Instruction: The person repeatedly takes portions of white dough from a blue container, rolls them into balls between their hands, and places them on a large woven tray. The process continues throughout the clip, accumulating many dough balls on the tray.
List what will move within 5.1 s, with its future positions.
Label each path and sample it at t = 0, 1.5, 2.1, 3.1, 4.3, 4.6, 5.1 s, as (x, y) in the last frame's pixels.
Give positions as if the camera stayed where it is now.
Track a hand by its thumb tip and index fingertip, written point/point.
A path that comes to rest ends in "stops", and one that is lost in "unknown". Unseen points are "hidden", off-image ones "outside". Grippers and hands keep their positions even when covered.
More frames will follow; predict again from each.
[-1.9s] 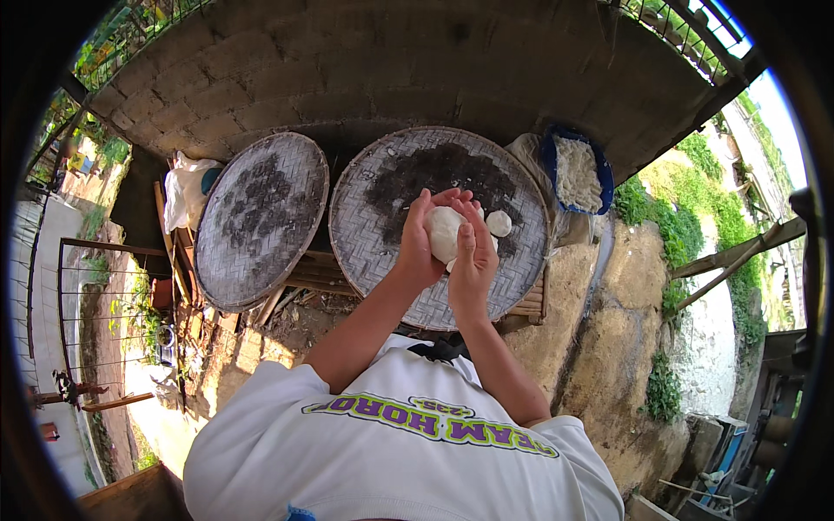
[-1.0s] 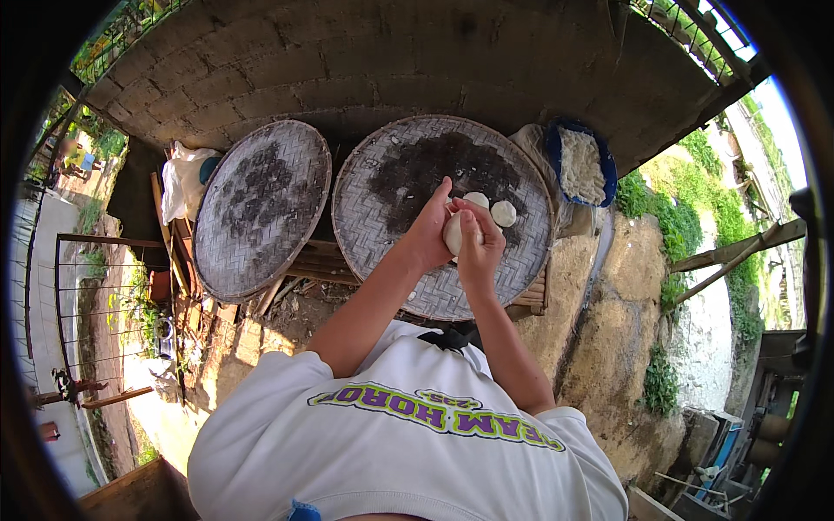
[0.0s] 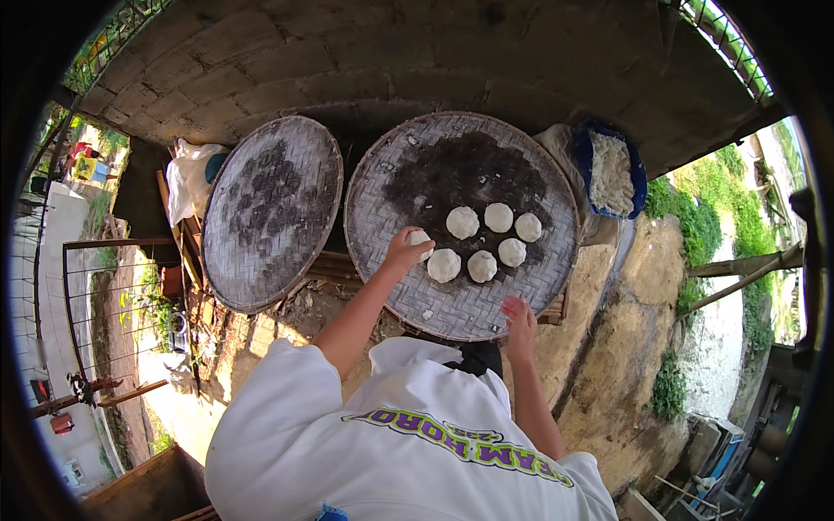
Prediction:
white dough ball: (420, 244) (422, 220) stops
white dough ball: hidden hidden (612, 175) (622, 167) (538, 231) (504, 241) (486, 261)
left hand: (433, 244)/(422, 233) (448, 267)/(439, 262) (586, 184)/(587, 188) (623, 152)/(620, 153) (516, 191)/(548, 199) (475, 202)/(509, 203) (470, 207)/(499, 213)
right hand: (523, 302)/(508, 299) (589, 168)/(598, 161) (619, 163)/(612, 161) (633, 157)/(622, 154) (568, 210)/(554, 194) (549, 227)/(526, 211) (517, 244)/(495, 223)

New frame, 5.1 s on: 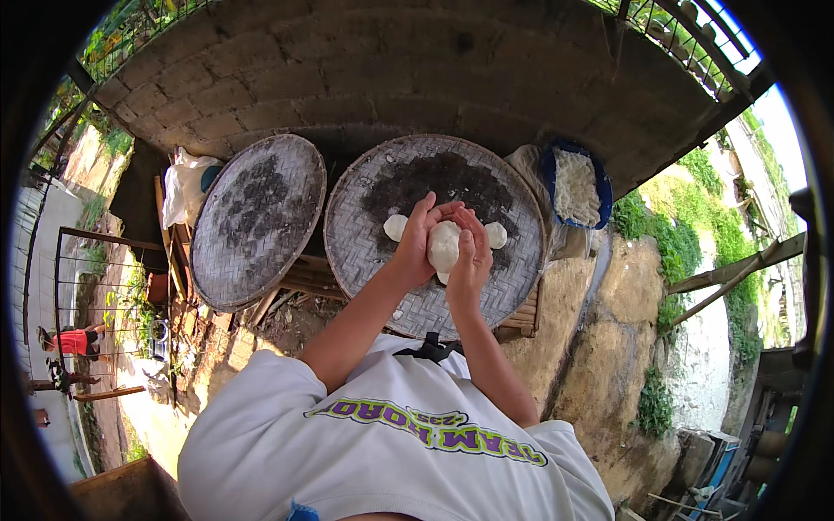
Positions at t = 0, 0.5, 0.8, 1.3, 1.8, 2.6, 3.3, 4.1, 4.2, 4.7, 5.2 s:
white dough ball: (444, 245) (439, 229) (441, 228) (486, 202) (500, 231) (492, 202) stops
white dough ball: hidden hidden hidden hidden hidden hidden (550, 201) (575, 167) (574, 162) (577, 151) (514, 191)
left hand: (430, 197)/(457, 205) (393, 190)/(421, 190) (420, 181)/(442, 188) (460, 171)/(478, 178) (450, 197)/(445, 199) (439, 241)/(437, 244) (509, 212)/(509, 218) (570, 158)/(580, 160) (569, 153)/(579, 154) (561, 134)/(571, 137) (491, 160)/(515, 165)
right hand: (469, 224)/(451, 210) (451, 214)/(437, 204) (455, 209)/(451, 193) (515, 202)/(507, 186) (510, 212)/(504, 215) (523, 190)/(529, 176) (554, 189)/(549, 190) (580, 163)/(582, 157) (583, 157)/(584, 153) (601, 137)/(592, 135) (525, 170)/(521, 154)

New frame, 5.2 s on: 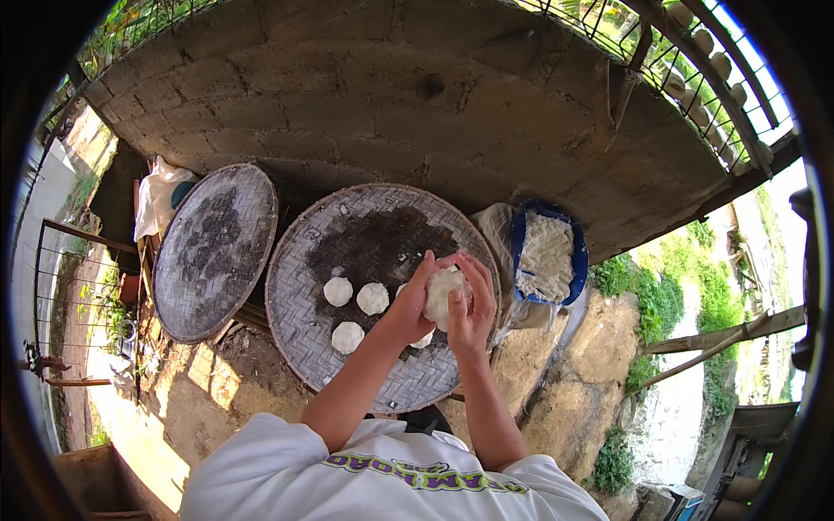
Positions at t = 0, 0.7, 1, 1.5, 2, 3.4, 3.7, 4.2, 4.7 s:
white dough ball: (444, 294) (360, 346) (342, 357) (343, 365) (326, 366) (334, 381) (357, 367) stops
left hand: (426, 251)/(459, 255) (321, 297)/(356, 295) (313, 294)/(356, 301) (309, 301)/(349, 309) (315, 306)/(353, 312) (329, 323)/(365, 335) (326, 315)/(367, 320) (313, 301)/(352, 304) (317, 302)/(354, 297)
right hand: (456, 279)/(460, 252) (391, 320)/(368, 310) (369, 337)/(353, 318) (367, 342)/(356, 325) (361, 346)/(353, 326) (338, 350)/(353, 329) (389, 354)/(364, 335) (401, 345)/(376, 321) (403, 354)/(387, 323)

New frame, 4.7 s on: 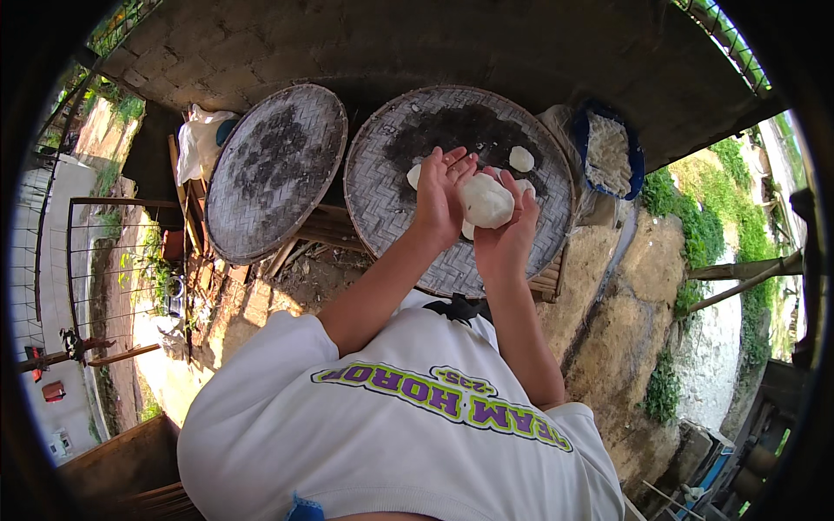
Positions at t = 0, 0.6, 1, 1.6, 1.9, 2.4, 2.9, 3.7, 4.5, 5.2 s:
white dough ball: (486, 201) (471, 196) (476, 181) (491, 189) (506, 207) (486, 154) stops
white dough ball: hidden hidden hidden hidden hidden hidden hidden (605, 141) (621, 126) (614, 112)
left hand: (437, 146)/(465, 150) (445, 139)/(496, 148) (452, 138)/(502, 145) (474, 153)/(493, 158) (410, 176)/(414, 179) (365, 222)/(375, 224) (392, 217)/(399, 226) (559, 150)/(563, 159) (605, 115)/(613, 116) (603, 97)/(613, 97)
right hand: (528, 188)/(503, 168) (531, 190)/(517, 152) (530, 185)/(533, 151) (519, 197)/(511, 183) (506, 180)/(504, 185) (483, 146)/(493, 134) (586, 141)/(592, 135) (617, 135)/(605, 133) (640, 109)/(634, 101) (621, 93)/(629, 95)

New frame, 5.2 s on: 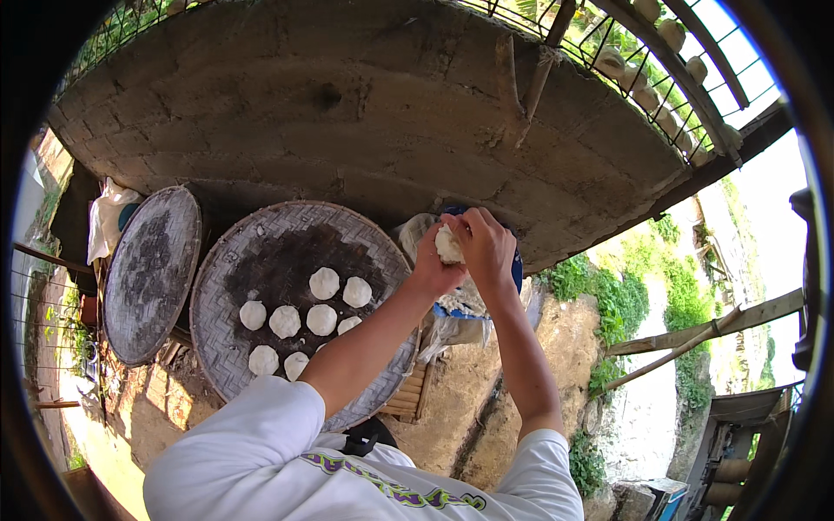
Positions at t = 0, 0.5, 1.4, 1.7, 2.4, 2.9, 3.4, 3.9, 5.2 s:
white dough ball: (450, 244) (381, 270) (230, 384) (192, 400) (210, 390) (194, 387) (178, 403) (190, 387) (204, 369)
left hand: (443, 220)/(456, 219) (371, 222)/(381, 210) (245, 325)/(266, 325) (232, 325)/(252, 328) (204, 322)/(242, 312) (193, 326)/(230, 323) (196, 329)/(238, 335) (199, 319)/(233, 323) (221, 332)/(240, 334)
right hand: (457, 219)/(472, 218) (429, 252)/(400, 232) (264, 369)/(262, 355) (233, 378)/(225, 365) (253, 362)/(244, 338) (236, 371)/(240, 342) (215, 380)/(214, 349) (232, 362)/(230, 333) (229, 347)/(245, 329)

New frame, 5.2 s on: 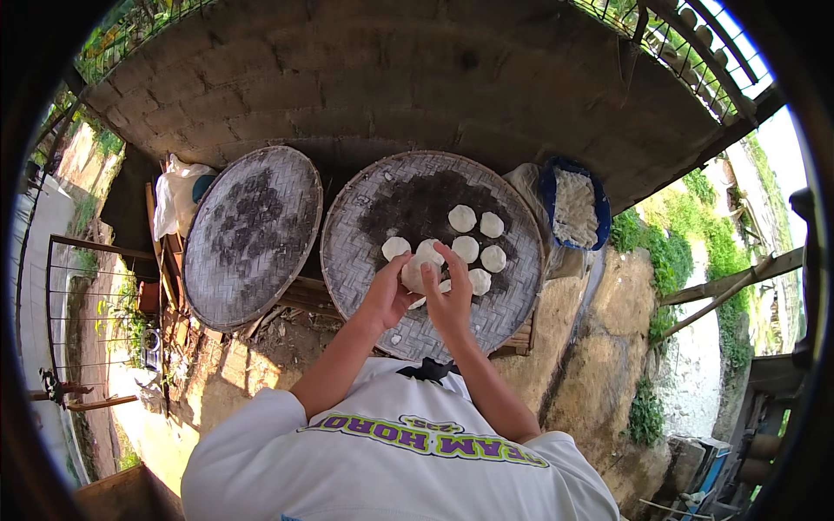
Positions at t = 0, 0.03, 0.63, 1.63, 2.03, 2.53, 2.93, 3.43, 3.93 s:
white dough ball: (420, 272) (417, 272) (434, 217) (443, 207) stops
left hand: (405, 249)/(417, 253) (406, 254)/(418, 256) (433, 213)/(428, 216) (392, 284)/(374, 277) (453, 243)/(442, 236) (535, 223)/(533, 223) (495, 234)/(493, 235) (552, 202)/(552, 207) (571, 183)/(577, 188)
right hand: (431, 254)/(440, 239) (425, 256)/(439, 239) (443, 213)/(438, 215) (551, 192)/(563, 195) (557, 190)/(551, 197) (549, 191)/(554, 179) (544, 208)/(554, 200) (587, 191)/(575, 192) (587, 188)/(586, 187)

